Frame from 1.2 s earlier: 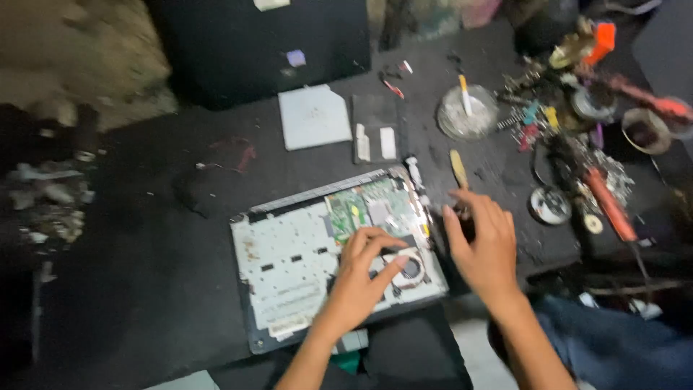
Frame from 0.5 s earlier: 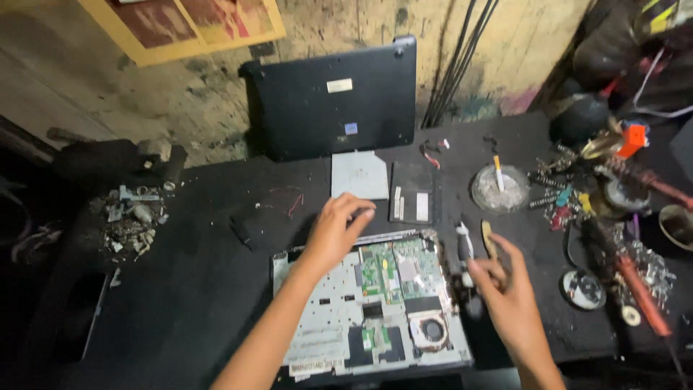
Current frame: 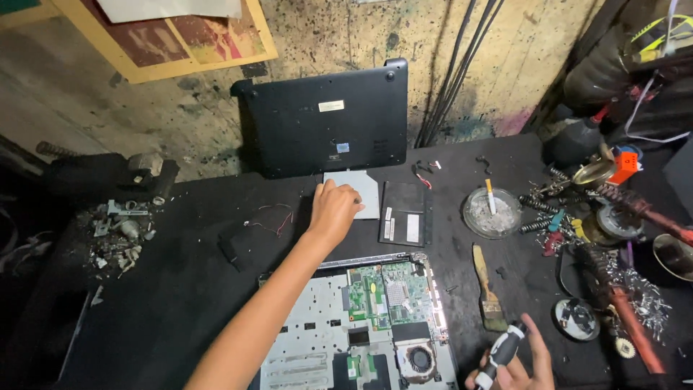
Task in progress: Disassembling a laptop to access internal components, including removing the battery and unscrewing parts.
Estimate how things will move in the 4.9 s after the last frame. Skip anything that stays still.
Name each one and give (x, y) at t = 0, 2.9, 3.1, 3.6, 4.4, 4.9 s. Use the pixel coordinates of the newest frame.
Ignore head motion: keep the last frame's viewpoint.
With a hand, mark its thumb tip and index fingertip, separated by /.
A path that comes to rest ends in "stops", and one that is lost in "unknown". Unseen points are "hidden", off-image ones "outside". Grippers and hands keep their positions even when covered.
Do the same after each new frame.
black and white screwdriver: (501, 353) (309, 384) (290, 372) outside (304, 354) (294, 362)
small metal screwdriver bit: hidden hidden hidden (450, 261) (433, 260) (433, 260)
left hand: (361, 204)/(358, 203) (315, 380)/(318, 388) (284, 347)/(290, 345) outside (294, 334)/(304, 338) (291, 345)/(302, 349)
right hand: (519, 349)/(530, 321) outside outside (454, 265)/(458, 260) (437, 322)/(435, 314) outside

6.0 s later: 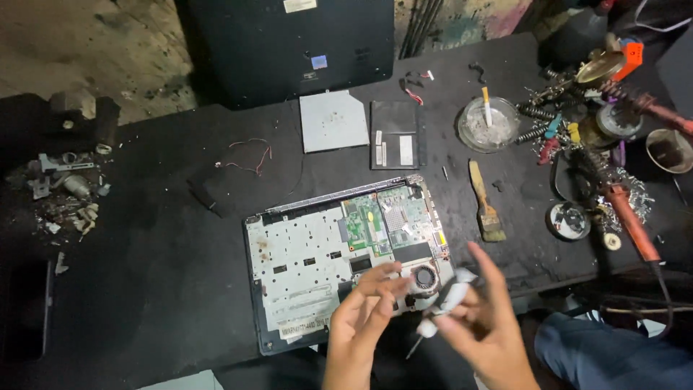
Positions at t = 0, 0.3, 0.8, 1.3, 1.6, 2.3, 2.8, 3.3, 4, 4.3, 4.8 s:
black and white screwdriver: (446, 302) (503, 333) (498, 335) (501, 350) (506, 345) (493, 286) (483, 285) (497, 270) (498, 272) (490, 284) (486, 282)
left hand: (392, 298)/(403, 294) (402, 302)/(415, 309) (402, 307)/(410, 312) (408, 305)/(416, 314) (418, 300)/(423, 308) (412, 291)/(417, 269) stops
right hand: (437, 319)/(472, 245) (486, 333)/(549, 314) (493, 333)/(475, 327) (481, 336)/(471, 326) (527, 339)/(491, 321) (470, 296)/(521, 277) (461, 298)/(503, 270) (477, 279)/(528, 247) (475, 281)/(527, 250) (465, 293)/(518, 266) (459, 290)/(512, 268)

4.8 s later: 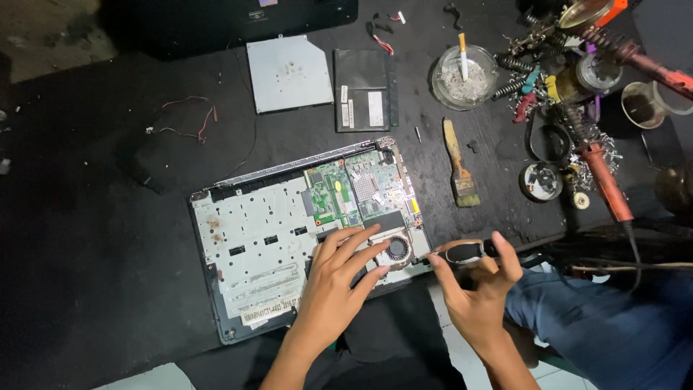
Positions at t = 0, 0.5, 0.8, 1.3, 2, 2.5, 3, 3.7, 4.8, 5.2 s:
black and white screwdriver: (461, 253) (446, 261) (438, 268) (438, 271) (432, 268) (431, 271) (431, 269) (436, 261) (434, 272) (429, 269)
left hand: (385, 269)/(389, 242) (384, 269)/(388, 242) (384, 269)/(388, 241) (382, 267)/(384, 239) (383, 268)/(383, 239) (383, 269)/(383, 241) (384, 266)/(387, 239) (308, 130)/(309, 126) (278, 91)/(275, 92) (332, 164)/(336, 166)
right hand: (433, 263)/(489, 238) (420, 271)/(469, 251) (429, 280)/(454, 262) (417, 282)/(455, 254) (421, 283)/(454, 256) (427, 283)/(446, 257) (424, 284)/(447, 254) (441, 253)/(424, 247) (421, 292)/(445, 256) (429, 282)/(444, 257)

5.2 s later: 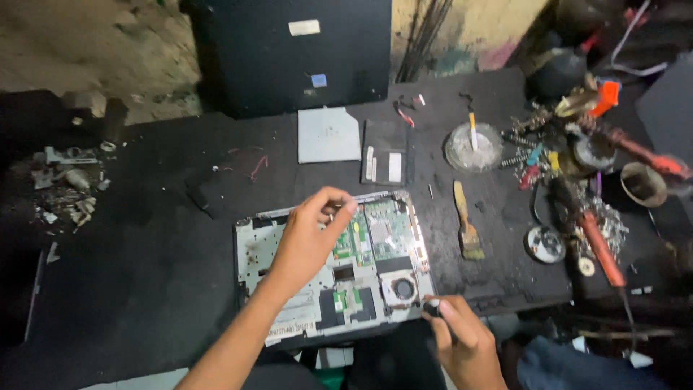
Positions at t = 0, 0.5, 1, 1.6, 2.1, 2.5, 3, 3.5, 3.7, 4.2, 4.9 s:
black and white screwdriver: (431, 309) (431, 307) (493, 362) (467, 361) (458, 361) (477, 336) (425, 309) (406, 309) (402, 308) (394, 311) (393, 313)
left hand: (353, 205)/(356, 208) (376, 301)/(383, 306) (387, 322)/(404, 323) (386, 328)/(406, 333) (388, 321)/(400, 328) (382, 314)/(393, 304) (384, 297)/(383, 270) stops
right hand: (432, 323)/(443, 297) (431, 329)/(443, 299) (459, 348)/(551, 363) (435, 351)/(524, 361) (483, 366)/(467, 342) (447, 324)/(525, 336) (409, 320)/(445, 301) (402, 324)/(418, 301) (395, 325)/(410, 299) (396, 324)/(403, 303) (383, 326)/(396, 309)

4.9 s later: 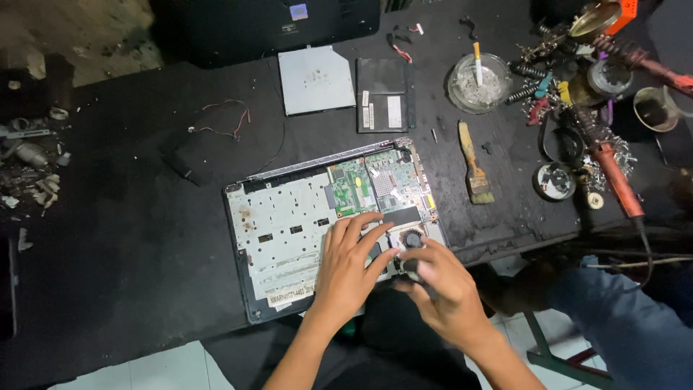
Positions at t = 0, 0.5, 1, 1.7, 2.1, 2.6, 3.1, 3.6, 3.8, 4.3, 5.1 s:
black and white screwdriver: (412, 268) (410, 266) (413, 262) (482, 268) (447, 308) (426, 299) (425, 293) (426, 292) (424, 291) (426, 289) (468, 183)
black laptop speakers with red wires: (192, 148) (192, 148) (192, 148) (192, 148) (192, 148) (192, 148) (192, 148) (181, 153) (177, 144) (189, 152) (258, 230)
left hand: (394, 252)/(391, 226) (394, 251)/(392, 227) (390, 248)/(391, 226) (391, 249)/(392, 227) (397, 250)/(394, 230) (379, 240)/(386, 224) (182, 142)/(166, 130) (172, 137)/(162, 126) (164, 120)/(161, 109) (183, 133)/(169, 123) (229, 236)/(255, 209)
right hand: (399, 281)/(419, 264) (418, 277)/(420, 257) (416, 279)/(425, 252) (451, 278)/(515, 258) (443, 306)/(471, 280) (420, 298)/(448, 277) (417, 291)/(448, 274) (416, 290)/(447, 274) (414, 291)/(446, 275) (413, 294)/(445, 275) (459, 200)/(483, 151)

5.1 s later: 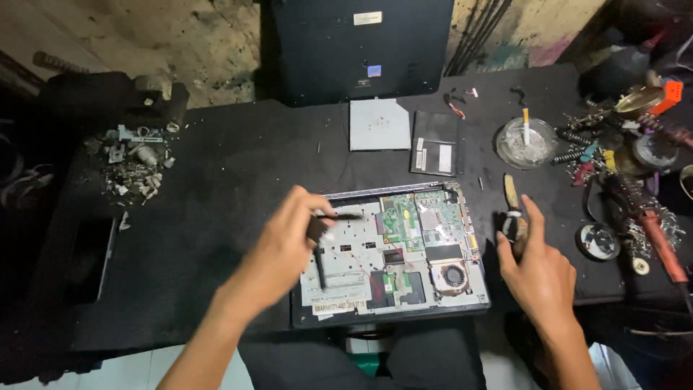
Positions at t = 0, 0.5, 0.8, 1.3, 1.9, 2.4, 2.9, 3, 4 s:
black and white screwdriver: (510, 227) (479, 231) stops
black laptop speakers with red wires: (323, 238) (427, 296) (403, 291) (358, 339) (330, 349) (329, 349) (328, 353) (328, 351) (333, 366)
left hand: (302, 239)/(328, 219) (395, 288)/(423, 280) (370, 303)/(375, 288) (327, 383)/(332, 380) (333, 382)/(349, 369) stops
right hand: (502, 240)/(527, 200) (455, 294)/(425, 271) (462, 295)/(448, 266) (392, 317)/(381, 295) (334, 331)/(312, 311) (336, 328)/(315, 307) (336, 330)/(316, 309) (337, 330)/(316, 307) (305, 346)/(288, 301)

